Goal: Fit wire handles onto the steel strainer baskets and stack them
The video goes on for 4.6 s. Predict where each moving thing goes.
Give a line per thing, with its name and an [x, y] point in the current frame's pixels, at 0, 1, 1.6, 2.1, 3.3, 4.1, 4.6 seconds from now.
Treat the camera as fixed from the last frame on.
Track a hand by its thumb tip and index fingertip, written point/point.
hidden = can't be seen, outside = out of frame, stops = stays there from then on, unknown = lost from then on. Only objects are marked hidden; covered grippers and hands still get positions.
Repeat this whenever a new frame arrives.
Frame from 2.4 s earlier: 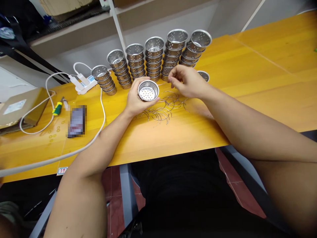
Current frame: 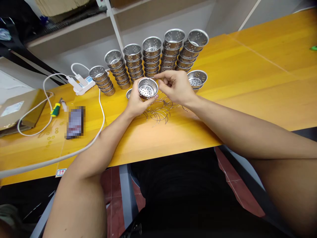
thin curved wire handle: [152, 79] [149, 82] [147, 86] stops
left hand: [157, 98]/[146, 77] [155, 98]/[146, 78] [151, 98]/[144, 79] [152, 99]/[145, 77] [151, 96]/[142, 75] [152, 96]/[143, 76] [152, 99]/[145, 77]
right hand: [150, 84]/[150, 81] [144, 82]/[146, 83] [147, 93]/[149, 87] [144, 93]/[152, 85] [149, 90]/[147, 85] [151, 92]/[144, 87] [151, 90]/[145, 88]

